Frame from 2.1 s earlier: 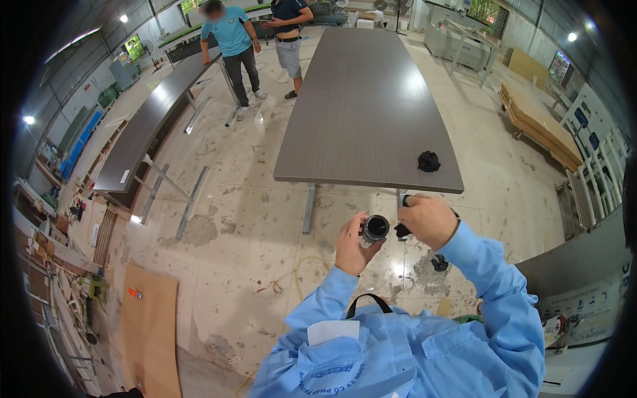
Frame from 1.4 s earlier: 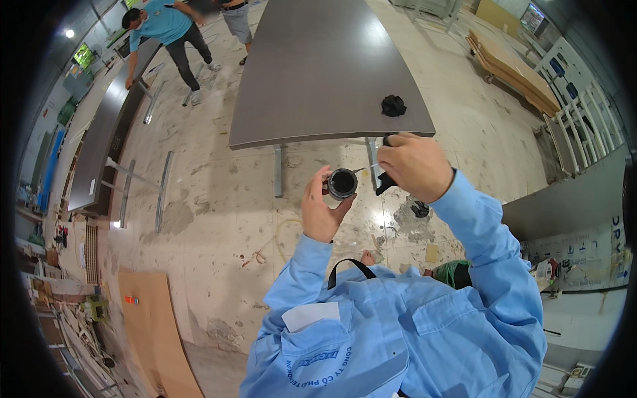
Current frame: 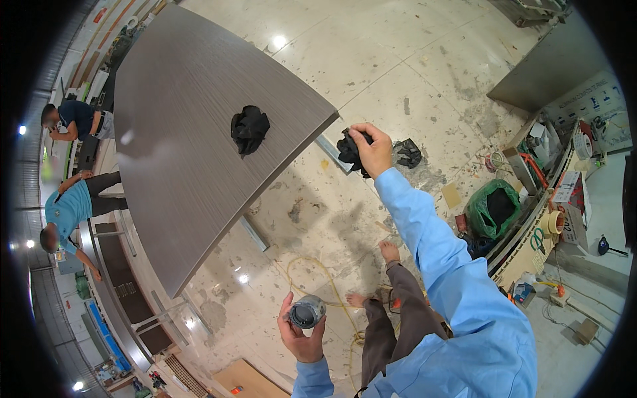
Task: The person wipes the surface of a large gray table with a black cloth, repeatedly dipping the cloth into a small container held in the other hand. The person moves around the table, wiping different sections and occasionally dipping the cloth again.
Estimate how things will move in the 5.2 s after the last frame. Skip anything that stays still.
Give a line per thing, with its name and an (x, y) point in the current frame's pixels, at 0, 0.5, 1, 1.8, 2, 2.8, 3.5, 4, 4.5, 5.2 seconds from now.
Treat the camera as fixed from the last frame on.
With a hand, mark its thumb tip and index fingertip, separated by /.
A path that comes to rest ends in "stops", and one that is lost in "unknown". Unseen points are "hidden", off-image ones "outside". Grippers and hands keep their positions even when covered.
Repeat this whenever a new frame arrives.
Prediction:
small jar of dark paint: (307, 312) (307, 311) (305, 314) (298, 320) (295, 325) (298, 318) (296, 323) (290, 331) (285, 337) (281, 345)
black cloth: (350, 151) (342, 159) (343, 164) (305, 197) (301, 200) (353, 153) (303, 208) (274, 231) (274, 233) (245, 258)
thin applicator brush: (343, 121) (329, 137) (335, 127) hidden hidden hidden (291, 172) (254, 213) hidden hidden
left hand: (326, 317)/(290, 302) (326, 315)/(292, 302) (326, 318)/(292, 307) (318, 323)/(284, 314) (315, 327)/(282, 318) (317, 321)/(284, 311) (316, 325)/(284, 317) (308, 333)/(278, 326) (302, 338)/(273, 334) (299, 345)/(269, 342)
right hand: (351, 133)/(350, 130) (343, 137)/(343, 136) (338, 143)/(337, 142) (299, 183)/(299, 179) (301, 180)/(301, 177) (355, 132)/(356, 130) (297, 189)/(296, 186) (271, 217)/(271, 212) (268, 218)/(268, 215) (240, 243)/(240, 239)

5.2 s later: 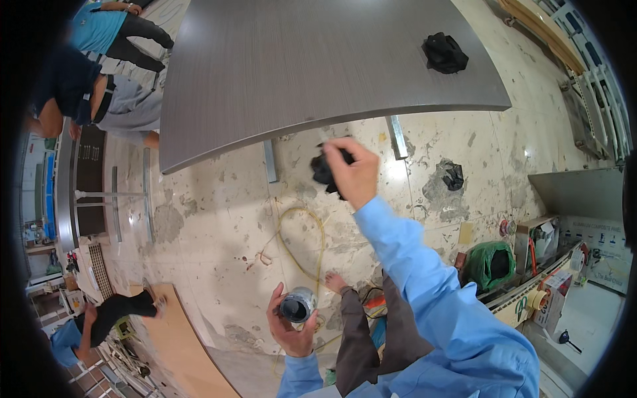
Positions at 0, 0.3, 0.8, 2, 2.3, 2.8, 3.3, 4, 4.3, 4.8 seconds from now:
small jar of dark paint: (296, 305) (291, 305) (274, 313) (280, 301) (304, 289) (340, 270) (277, 279) (200, 287) (206, 288) (197, 291)
black cloth: (325, 169) (338, 166) (282, 176) (376, 158) (464, 157) (491, 148) (342, 178) (307, 183) (278, 182) (240, 193)
thin applicator brush: hidden hidden (272, 139) (376, 121) (436, 117) (506, 120) (449, 121) (321, 137) (304, 140) (276, 145)
left hand: (319, 312)/(282, 296) (313, 312)/(278, 295) (295, 319)/(259, 303) (301, 310)/(267, 288) (323, 302)/(288, 276) (359, 282)/(328, 254) (297, 289)/(263, 266) (215, 298)/(191, 276) (221, 299)/(198, 276) (213, 302)/(188, 281)
right hand: (335, 147)/(335, 143) (342, 144)/(343, 140) (288, 156)/(290, 152) (384, 139)/(384, 136) (494, 132)/(491, 132) (504, 134)/(504, 133) (347, 163)/(350, 157) (320, 158)/(323, 155) (289, 164)/(292, 160) (247, 173)/(249, 169)

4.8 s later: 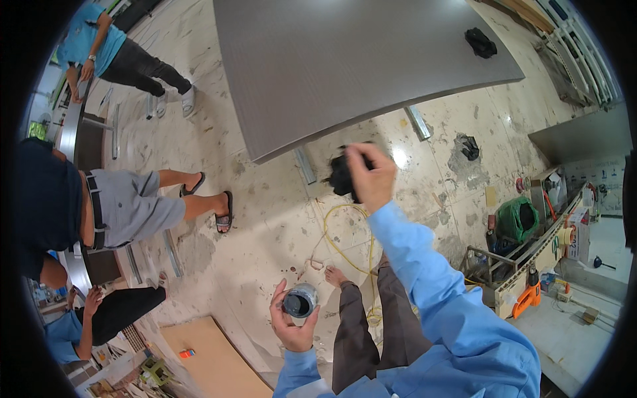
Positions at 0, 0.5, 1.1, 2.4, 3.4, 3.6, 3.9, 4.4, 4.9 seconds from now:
small jar of dark paint: (299, 301) (290, 307) (286, 308) (282, 305) (287, 302) (287, 302) (286, 298) (282, 293) (288, 290)
black cloth: (343, 174) (347, 173) (292, 193) (317, 180) (283, 188) (280, 192) (273, 200) (269, 196) (295, 177)
thin applicator brush: (375, 121) (350, 129) (280, 161) hidden hidden (261, 171) (250, 179) (252, 168) (288, 148)
left hand: (320, 308)/(286, 292) (310, 313)/(276, 298) (307, 314)/(273, 300) (303, 310)/(268, 296) (307, 308)/(272, 293) (308, 307)/(272, 293) (307, 304)/(272, 289) (303, 300)/(268, 285) (309, 297)/(274, 279)
right hand: (351, 151)/(349, 148) (347, 150)/(348, 147) (301, 172)/(302, 170) (321, 157)/(322, 153) (283, 172)/(285, 168) (282, 176)/(282, 172) (268, 186)/(269, 183) (269, 181)/(271, 176) (300, 159)/(302, 155)

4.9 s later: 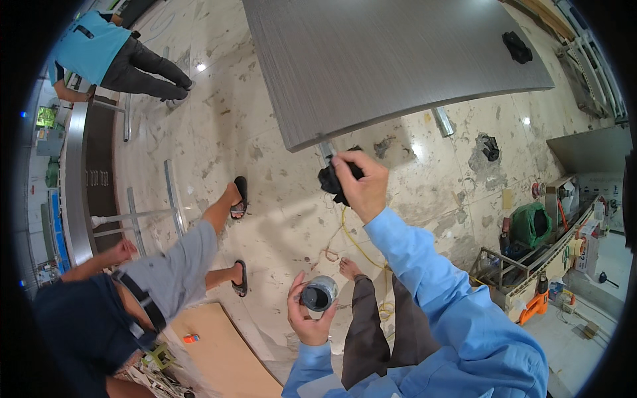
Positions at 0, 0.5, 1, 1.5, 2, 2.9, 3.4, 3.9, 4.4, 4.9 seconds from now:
small jar of dark paint: (317, 295) (326, 295) (352, 282) (401, 254) (461, 214) (513, 165) (523, 179) (513, 206) (512, 211) (513, 234)
black cloth: (333, 178) (423, 155) (448, 153) (478, 138) (513, 126) (541, 105) (518, 119) (465, 139) (549, 153) (552, 80)
thin applicator brush: (326, 146) (385, 128) (436, 116) (474, 108) (511, 98) (555, 101) (531, 116) (458, 124) (511, 77) (541, 47)
left hand: (339, 302)/(304, 284) (346, 303)/(313, 284) (368, 293)/(342, 271) (414, 265)/(393, 238) (470, 228)/(456, 196) (517, 184)/(510, 147) (527, 195)/(518, 160) (521, 222)/(504, 185) (519, 228)/(508, 192) (517, 243)/(511, 219)
right hand: (340, 159)/(341, 155) (434, 132)/(432, 131) (457, 132)/(455, 130) (483, 124)/(480, 121) (517, 113)/(514, 112) (549, 103)/(548, 103) (529, 115)/(529, 116) (465, 134)/(464, 129) (547, 141)/(546, 137) (552, 59)/(551, 55)

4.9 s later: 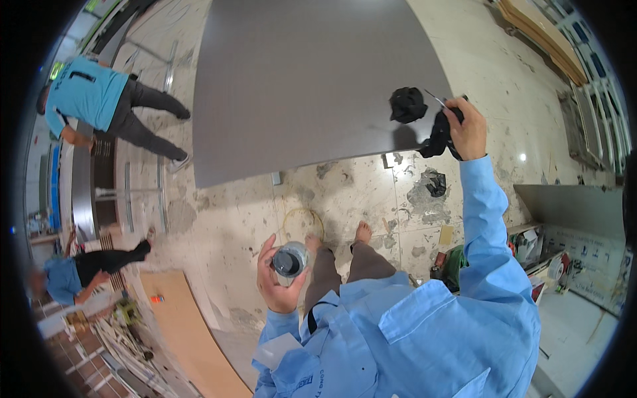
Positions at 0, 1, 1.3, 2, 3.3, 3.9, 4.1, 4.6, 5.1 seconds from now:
small jar of dark paint: (289, 261) (246, 283) (244, 277) (225, 291) (204, 294) (220, 281) (233, 271) (260, 255) (289, 241)
black cloth: (441, 134) (320, 232) (346, 131) (298, 223) (207, 151) (292, 155) (327, 188) (362, 155) (387, 146)
thin applicator brush: (436, 99) (368, 81) (342, 77) (289, 232) hidden hidden hidden hidden hidden
left hand: (305, 270)/(276, 249) (264, 287)/(233, 276) (263, 281)/(231, 269) (242, 290)/(211, 285) (218, 294)/(193, 291) (235, 281)/(206, 273) (252, 275)/(219, 265) (281, 261)/(245, 245) (309, 250)/(274, 228)
right hand: (448, 111)/(450, 106) (317, 214)/(318, 210) (340, 108)/(339, 102) (295, 226)/(290, 224) (213, 146)/(209, 145) (311, 156)/(302, 157) (335, 175)/(327, 179) (377, 146)/(370, 147) (396, 141)/(390, 139)

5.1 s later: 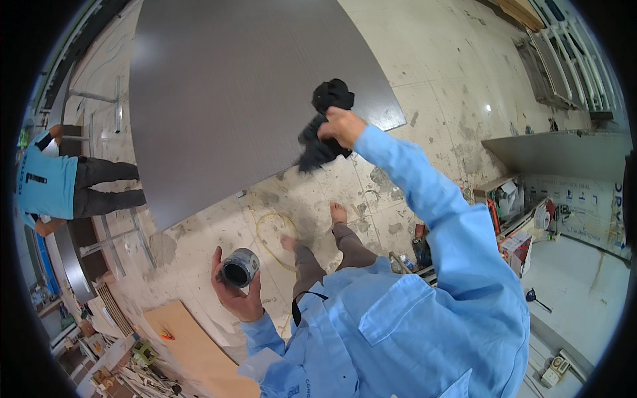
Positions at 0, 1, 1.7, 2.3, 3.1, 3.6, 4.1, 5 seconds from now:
small jar of dark paint: (239, 269) (249, 261) (256, 253) (243, 279) (209, 294) (178, 322) (126, 287) (71, 149)
black cloth: (320, 144) (378, 142) (377, 99) (257, 177) (205, 274) (172, 283) (143, 250) (81, 136)
thin applicator brush: hidden hidden hidden hidden (187, 260) (158, 269) (140, 237) hidden
left hand: (260, 272)/(222, 260) (270, 264)/(233, 252) (277, 258)/(240, 243) (263, 277)/(225, 274) (226, 299)/(198, 292) (188, 325)/(167, 316) (133, 292)/(119, 280) (73, 153)/(69, 144)
right hand: (329, 136)/(322, 136) (386, 139)/(380, 137) (391, 101)/(388, 100) (271, 168)/(266, 166) (189, 272)/(191, 268) (165, 279)/(166, 278) (140, 236)/(140, 237) (79, 141)/(78, 140)

